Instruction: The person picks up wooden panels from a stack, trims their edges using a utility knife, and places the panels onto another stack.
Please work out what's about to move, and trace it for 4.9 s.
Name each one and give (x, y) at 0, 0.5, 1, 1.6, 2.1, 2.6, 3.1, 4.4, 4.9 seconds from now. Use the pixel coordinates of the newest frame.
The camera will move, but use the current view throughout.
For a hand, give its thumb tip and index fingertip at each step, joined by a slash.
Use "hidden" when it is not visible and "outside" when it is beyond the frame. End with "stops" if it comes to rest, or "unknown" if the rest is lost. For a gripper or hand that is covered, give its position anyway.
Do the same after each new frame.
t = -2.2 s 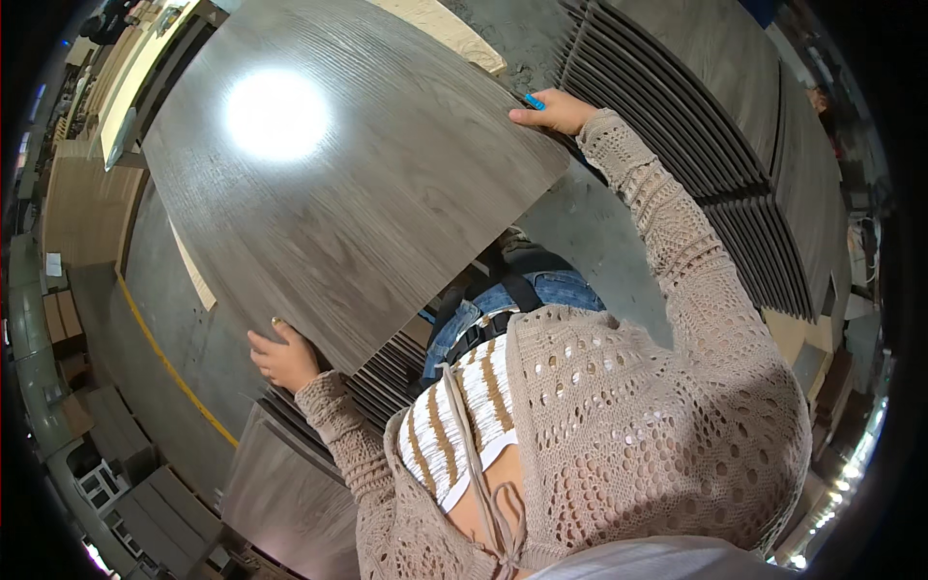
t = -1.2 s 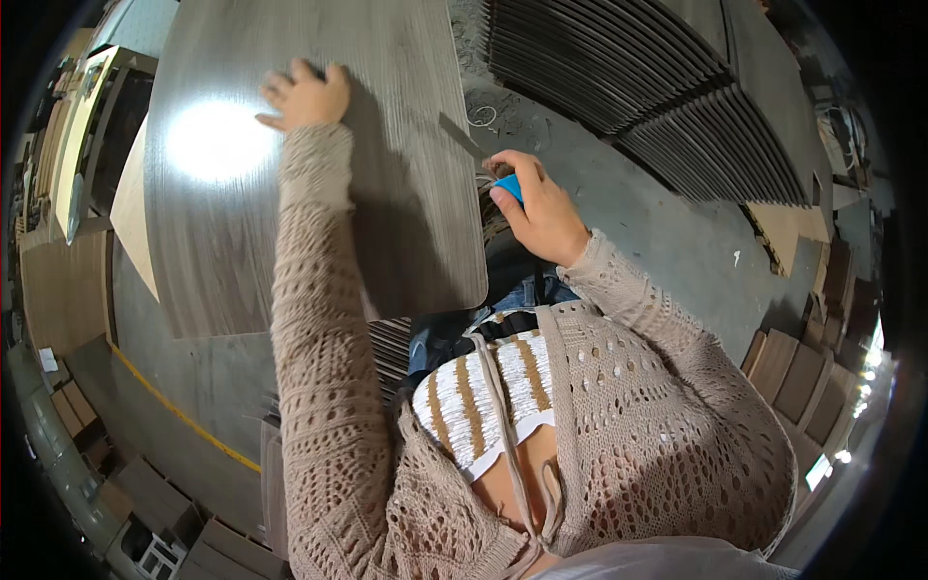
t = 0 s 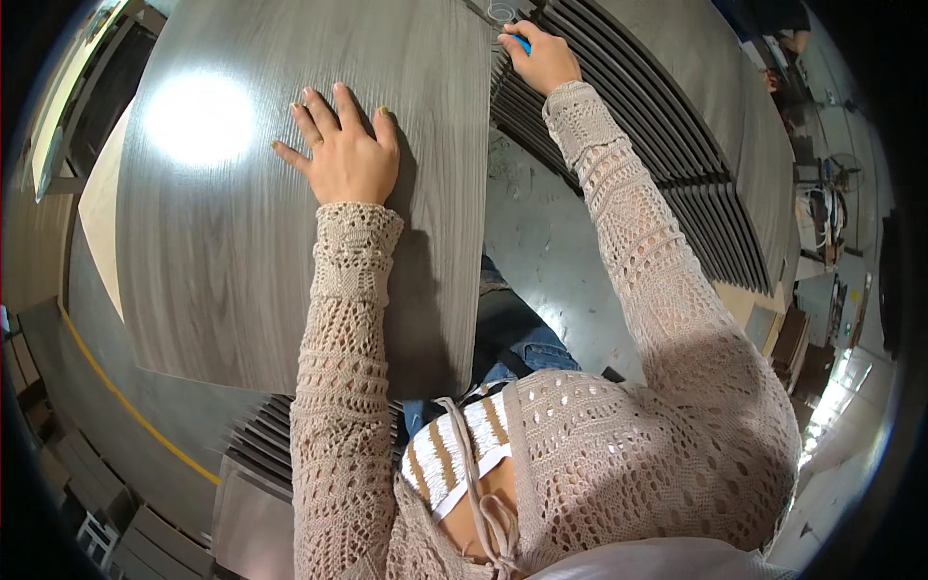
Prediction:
grey wood-grain panel: (304, 152) (304, 152) (304, 152) (272, 98) (270, 133) (282, 144) (271, 142) stops
blue-handled utility knife: (515, 39) outside outside (494, 73) (502, 163) (566, 131) (636, 167) (580, 151) (580, 111)
right hand: (502, 40)/(509, 32) outside outside (464, 41)/(474, 64) (487, 158)/(511, 140) (560, 139)/(572, 132) (631, 154)/(632, 155) (573, 149)/(577, 141) (572, 110)/(577, 103)

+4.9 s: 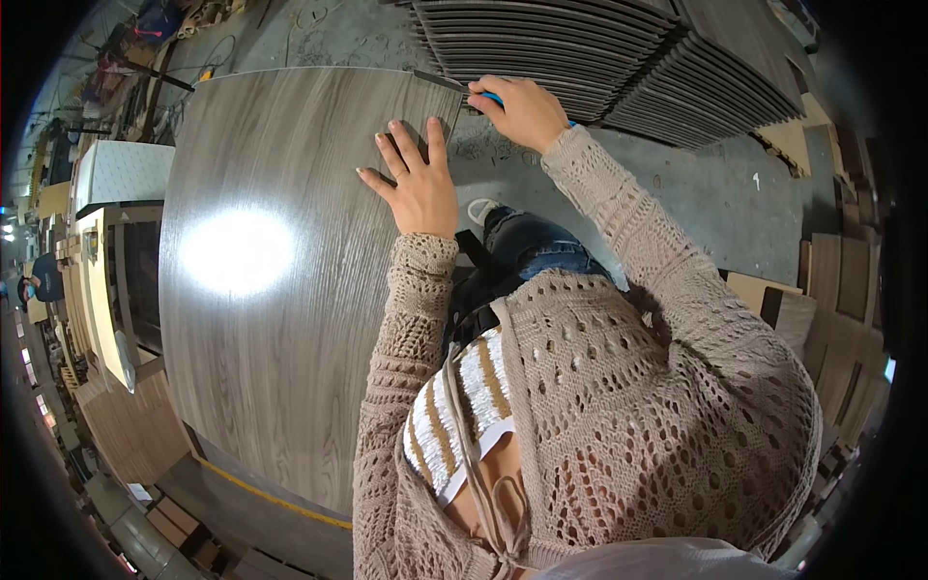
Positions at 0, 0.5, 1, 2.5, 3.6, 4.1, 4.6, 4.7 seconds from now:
blue-handled utility knife: (486, 96) (524, 103) (483, 87) (344, 78) (209, 79) (305, 69) (533, 113) (541, 135)
left hand: (431, 166)/(431, 121) (426, 172)/(400, 135) (423, 173)/(404, 137) (464, 235)/(444, 193) (525, 299)/(502, 251) (494, 290)/(474, 235) (452, 228)/(461, 163) (453, 217)/(463, 156)
right hand: (477, 100)/(481, 91) (515, 109)/(511, 100) (467, 95)/(465, 83) (339, 92)/(334, 83) (201, 89)/(207, 81) (300, 82)/(310, 76) (518, 111)/(512, 106) (536, 147)/(529, 133)

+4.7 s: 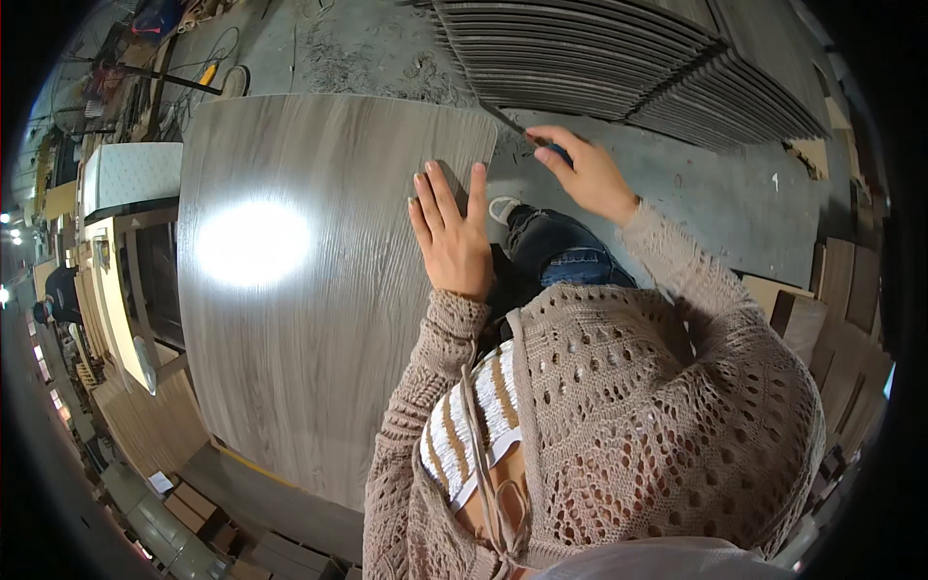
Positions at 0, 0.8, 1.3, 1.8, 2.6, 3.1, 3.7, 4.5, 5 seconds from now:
blue-handled utility knife: (542, 142) (535, 137) (532, 101) (540, 132) (377, 70) (244, 71) (200, 85) hidden hidden
right hand: (538, 155)/(531, 139) (528, 145)/(525, 129) (523, 103)/(523, 92) (533, 137)/(532, 123) (336, 63)/(363, 73) (208, 80)/(246, 77) (175, 98)/(209, 88) (178, 109)/(207, 98) (206, 120)/(238, 104)

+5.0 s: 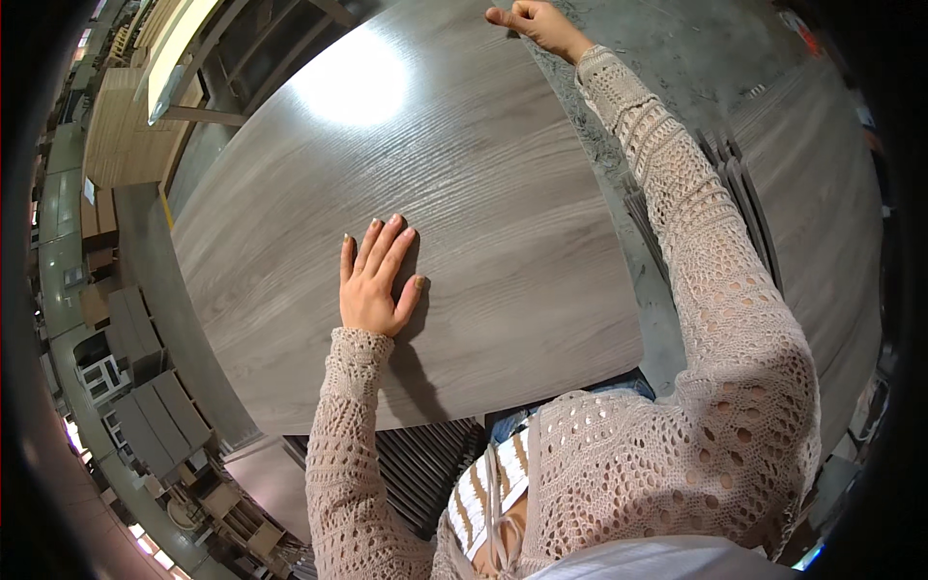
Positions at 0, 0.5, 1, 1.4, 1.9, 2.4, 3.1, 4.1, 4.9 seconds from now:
grey wood-grain panel: (406, 210) (406, 210) (406, 210) (406, 210) (406, 210) (403, 188) (379, 177) (368, 195) (356, 195)
blue-handled utility knife: hidden hidden (663, 220) (698, 262) (706, 287) hidden hidden (666, 117) (622, 173)
left hand: (420, 274)/(409, 231) (402, 251)/(390, 205) (396, 221)/(381, 176) (415, 209)/(403, 164) unknown
right hand: (488, 13)/(512, 28) (545, 108)/(575, 117) (593, 238)/(632, 233) (641, 279)/(669, 278) (636, 276)/(664, 281) (691, 245)/(667, 252) (672, 102)/(661, 122) (602, 55)/(618, 83) (519, 148)/(559, 160)

